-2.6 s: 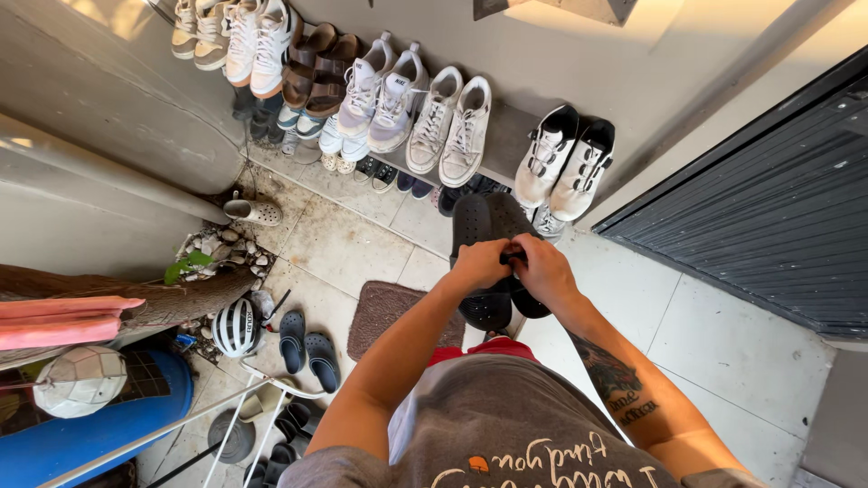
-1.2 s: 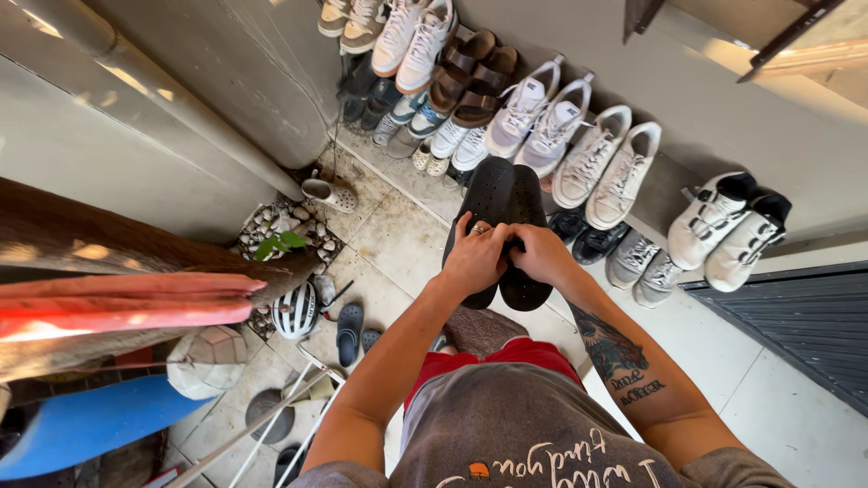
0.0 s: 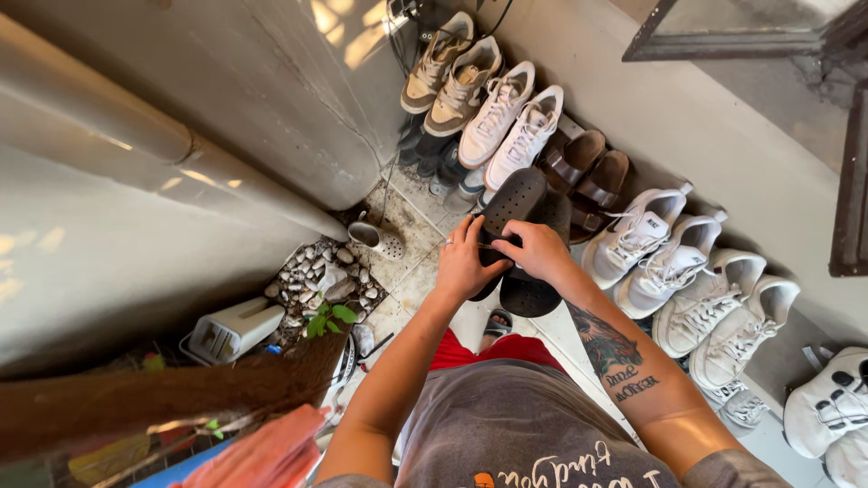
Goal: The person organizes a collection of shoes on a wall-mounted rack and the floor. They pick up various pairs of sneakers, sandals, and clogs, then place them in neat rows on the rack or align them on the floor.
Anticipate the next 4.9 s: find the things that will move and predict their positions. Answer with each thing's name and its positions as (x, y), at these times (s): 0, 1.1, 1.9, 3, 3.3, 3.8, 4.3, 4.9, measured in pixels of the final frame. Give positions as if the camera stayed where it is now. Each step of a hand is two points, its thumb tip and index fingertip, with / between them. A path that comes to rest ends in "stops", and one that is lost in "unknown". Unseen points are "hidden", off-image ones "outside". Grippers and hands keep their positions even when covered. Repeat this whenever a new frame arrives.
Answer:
black Nike slide: (506, 217) (495, 156) (483, 160) (507, 171) (508, 167) (513, 166) (520, 172) (525, 173)
black Nike slide: (541, 251) (527, 192) (517, 193) (542, 204) (542, 199) (547, 198) (554, 207) (557, 207)
beige and white sneaker: (435, 64) (439, 83) (404, 34) outside stops
beige and white sneaker: (462, 87) (467, 111) (435, 57) outside stops
white gum-sole sneaker: (496, 115) (496, 115) (496, 115) (449, 89) (454, 84) (461, 49) outside outside
white gum-sole sneaker: (525, 141) (525, 141) (525, 141) (476, 144) (478, 142) (484, 124) (490, 97) (475, 36)
left hand: (507, 265)/(477, 216) (455, 174)/(409, 142) (441, 154)/(423, 122) (470, 168)/(488, 142) (473, 152)/(486, 144) (482, 147)/(498, 132) (485, 174)/(491, 167) (492, 171)/(509, 147)
right hand: (495, 245)/(508, 239) (482, 186)/(497, 187) (472, 195)/(484, 197) (490, 209)/(502, 211) (491, 204)/(503, 206) (494, 205)/(504, 207) (500, 213)/(511, 215) (507, 212)/(518, 214)

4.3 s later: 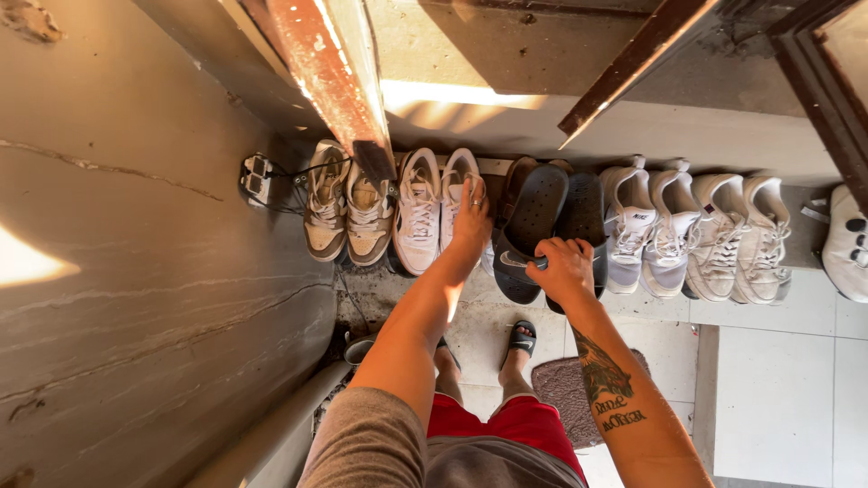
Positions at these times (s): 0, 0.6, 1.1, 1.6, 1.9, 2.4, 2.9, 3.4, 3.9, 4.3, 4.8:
black Nike slide: (529, 230) (536, 231) (566, 218) (589, 221) (616, 214) (602, 202) (621, 221) (621, 221) (621, 221) (586, 206) (571, 212)
black Nike slide: (582, 233) (587, 234) (616, 223) (637, 227) (664, 226) (642, 234) (661, 243) (661, 243) (661, 243) (629, 217) (606, 227)
white gum-sole sneaker: (461, 206) (433, 215) stops
brown two-strap sandal: (514, 190) (514, 190) (484, 197) (464, 201) (470, 197) (457, 199) (468, 209) (465, 214) (462, 217) (442, 228) (442, 228)
brown two-strap sandal: (561, 252) (561, 252) (561, 252) (518, 217) (508, 213) (508, 213) (509, 216) (504, 218) (501, 223) (480, 229) (480, 229)
left hand: (484, 229)/(482, 217) (491, 227)/(489, 196) (502, 229)/(500, 198) (496, 226)/(503, 200) (499, 227)/(499, 196) (473, 223)/(471, 193) (463, 217)/(466, 209) (461, 219)/(463, 213) (471, 218)/(471, 209) (531, 246)/(536, 225) (550, 246)/(555, 231)
right hand: (531, 264)/(540, 257) (537, 260)/(548, 255) (561, 247)/(572, 243) (582, 252)/(592, 247) (600, 251)/(612, 245) (554, 243)/(566, 215) (509, 228)/(515, 212) (508, 224)/(513, 218) (512, 228)/(519, 208) (576, 238)/(585, 221) (595, 265)/(604, 245)

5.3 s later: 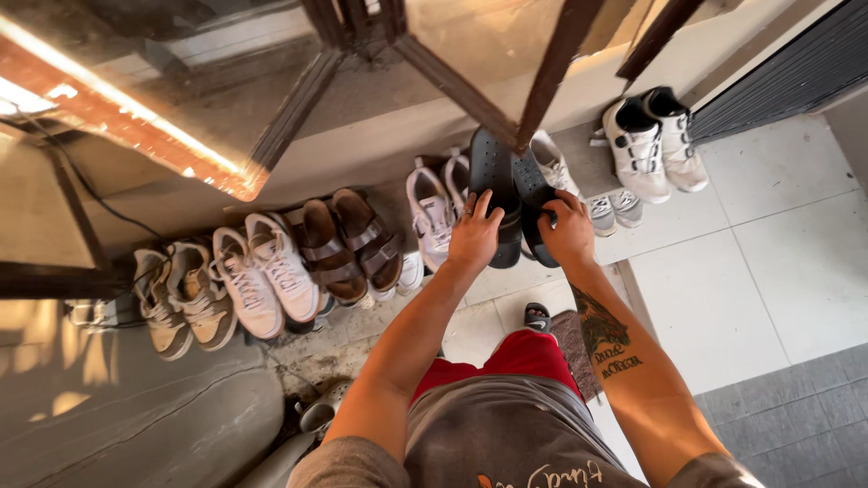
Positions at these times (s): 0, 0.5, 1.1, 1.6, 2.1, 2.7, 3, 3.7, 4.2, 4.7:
black Nike slide: (492, 192) (592, 175) (615, 183) (608, 210) (608, 210) (608, 210) (608, 210) (609, 202) (625, 219) (621, 225)
black Nike slide: (537, 201) (626, 177) (657, 178) (643, 204) (643, 204) (643, 204) (643, 204) (633, 204) (649, 219) (646, 228)
lavender-white Nike running shoe: (431, 217) (431, 217) (431, 217) (456, 215) (453, 222) (455, 224) (442, 225) (392, 237) stops
lavender-white Nike running shoe: (458, 183) (458, 183) (458, 183) (492, 211) (500, 213) (501, 219) (485, 223) (430, 235) stops
off-white canvas sneaker: (556, 174) (556, 174) (556, 174) (556, 174) (556, 174) (556, 174) (556, 174) (556, 174) (556, 174) (588, 203)
left hand: (494, 223)/(497, 215) (578, 208)/(583, 197) (564, 222)/(565, 193) (477, 245)/(466, 220) (472, 265)/(425, 230) (472, 271)/(430, 234) (485, 257)/(453, 222) (592, 246)/(569, 211) (588, 231)/(586, 204) (566, 225)/(576, 202)
right hand: (545, 216)/(546, 206) (627, 200)/(628, 192) (609, 203)/(615, 180) (508, 236)/(513, 204) (490, 246)/(522, 203) (488, 253)/(517, 206) (506, 235)/(523, 201) (611, 243)/(620, 213) (633, 242)/(639, 230) (631, 249)/(637, 225)

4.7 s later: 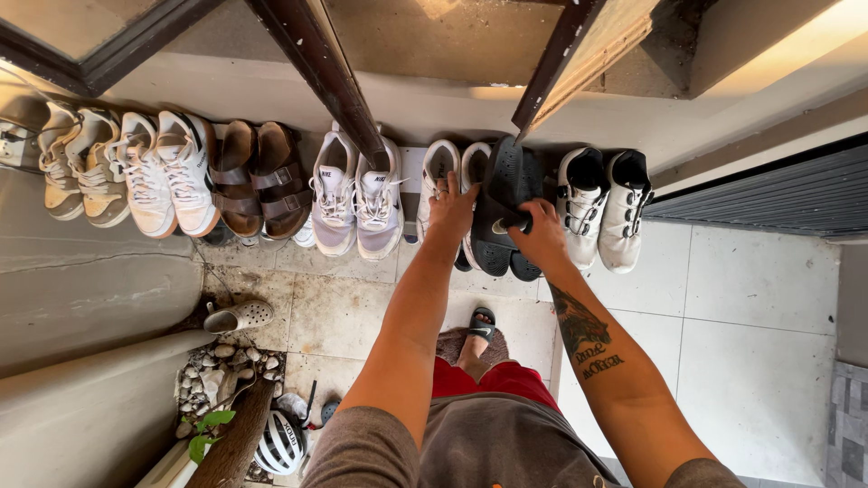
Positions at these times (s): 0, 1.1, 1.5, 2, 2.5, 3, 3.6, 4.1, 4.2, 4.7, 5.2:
black Nike slide: (498, 206) (443, 189) (443, 189) (405, 191) (430, 198) (431, 193) (426, 158) (438, 213) (441, 216) (455, 208) (477, 184)
black Nike slide: (529, 210) (474, 213) (474, 213) (442, 196) (476, 202) (508, 207) (598, 205) (508, 242) (507, 243) (495, 271) (494, 244)
off-white canvas sneaker: (438, 192) (391, 209) (382, 209) (373, 202) stops
off-white canvas sneaker: (473, 183) (428, 202) (414, 202) (413, 193) stops
left hand: (464, 203)/(477, 182) (386, 203)/(385, 193) (371, 205)/(369, 190) (414, 230)/(406, 211) (451, 257)/(432, 238) (422, 228)/(411, 212) (384, 186)/(366, 161) (416, 209)/(413, 183) (426, 211)/(417, 186) (458, 206)/(461, 180) (478, 187)/(481, 158)
right hand: (511, 230)/(521, 207) (419, 195)/(419, 193) (393, 194)/(394, 184) (451, 227)/(462, 224) (471, 238)/(481, 233) (500, 244)/(506, 227) (613, 246)/(659, 215) (537, 255)/(551, 220) (533, 257)/(546, 222) (503, 285)/(513, 257) (497, 263)/(510, 243)

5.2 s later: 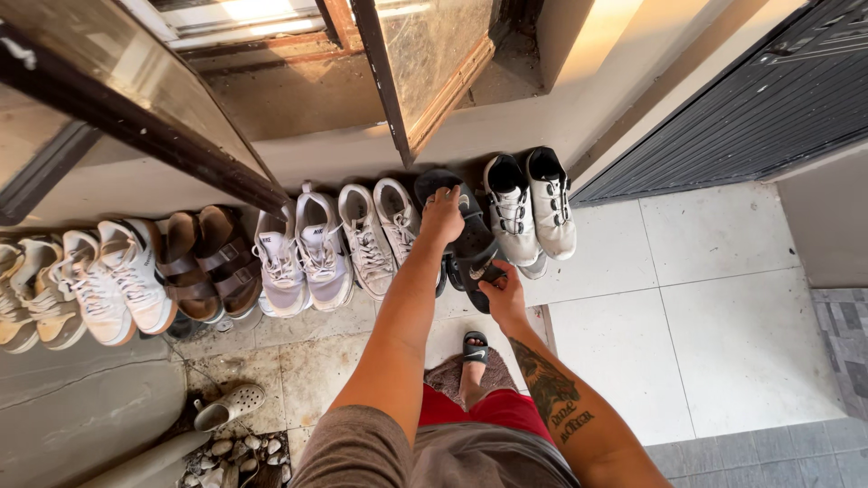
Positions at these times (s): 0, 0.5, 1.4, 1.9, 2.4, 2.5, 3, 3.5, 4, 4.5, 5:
black Nike slide: (454, 210) (447, 216) (445, 215) (448, 207) (444, 208) (442, 209) (435, 214) (468, 215) (496, 214) (492, 188) (492, 188)
black Nike slide: (476, 264) (464, 257) (465, 257) (465, 248) (454, 249) (452, 250) (443, 251) (474, 254) (504, 255) (480, 251) (480, 251)
off-white canvas sneaker: (366, 240) (366, 240) (364, 244) (370, 234) (371, 239) (366, 242) (375, 246) (375, 246) (375, 246) (384, 242) (365, 248)
off-white canvas sneaker: (400, 228) (400, 228) (413, 243) (415, 238) (415, 238) (415, 238) (415, 238) (415, 238) (415, 238) (427, 240) (409, 247)
left hand: (455, 212)/(455, 185) (447, 229)/(440, 203) (410, 245)/(399, 221) (388, 252)/(344, 234) (391, 255)/(346, 237) (387, 253)/(344, 236) (451, 266)/(426, 243) (473, 265)/(454, 240) (497, 264)/(479, 238) (395, 253)/(359, 240) (381, 253)/(336, 235)
right hand: (481, 284)/(492, 263) (470, 269)/(482, 249) (466, 286)/(493, 255) (466, 283)/(489, 243) (448, 285)/(475, 232) (445, 285)/(474, 233) (440, 288)/(462, 239) (478, 286)/(496, 240) (510, 289)/(527, 241) (432, 256)/(431, 217) (393, 239)/(403, 227)

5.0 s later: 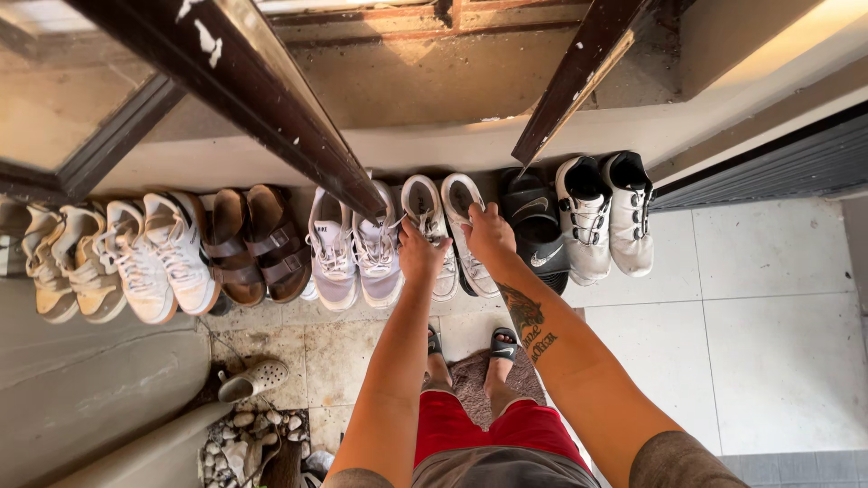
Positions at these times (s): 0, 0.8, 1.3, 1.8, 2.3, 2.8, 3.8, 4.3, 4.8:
lavender-white Nike running shoe: (332, 249) (332, 249) (332, 249) (404, 211) (374, 228) (370, 234) (358, 228) stops
lavender-white Nike running shoe: (377, 245) (377, 245) (377, 245) (448, 211) (418, 220) (413, 228) (399, 225) stops
off-white canvas sneaker: (429, 233) (438, 230) (486, 206) stops
off-white canvas sneaker: (469, 233) (481, 226) (530, 203) stops
white cycling shoe: (585, 218) (585, 218) (585, 218) (585, 218) (585, 218) (585, 218) (585, 218) (585, 218) (576, 179)
white cycling shoe: (629, 214) (629, 214) (629, 214) (629, 214) (629, 214) (629, 214) (629, 214) (608, 176) (620, 180)
left hand: (449, 241)/(403, 218) (455, 229)/(422, 211) (457, 220)/(426, 199) (416, 216)/(399, 195) (376, 220)/(371, 204) (376, 223)/(371, 211) (519, 256)/(520, 220) (585, 250)/(605, 216) (596, 238)/(610, 216)
right hand: (464, 227)/(475, 215) (483, 219)/(488, 204) (483, 210)/(485, 181) (463, 211)/(463, 185) (412, 211)/(421, 200) (401, 221)/(413, 212) (574, 246)/(595, 228) (613, 237)/(655, 209) (620, 241)/(660, 212)

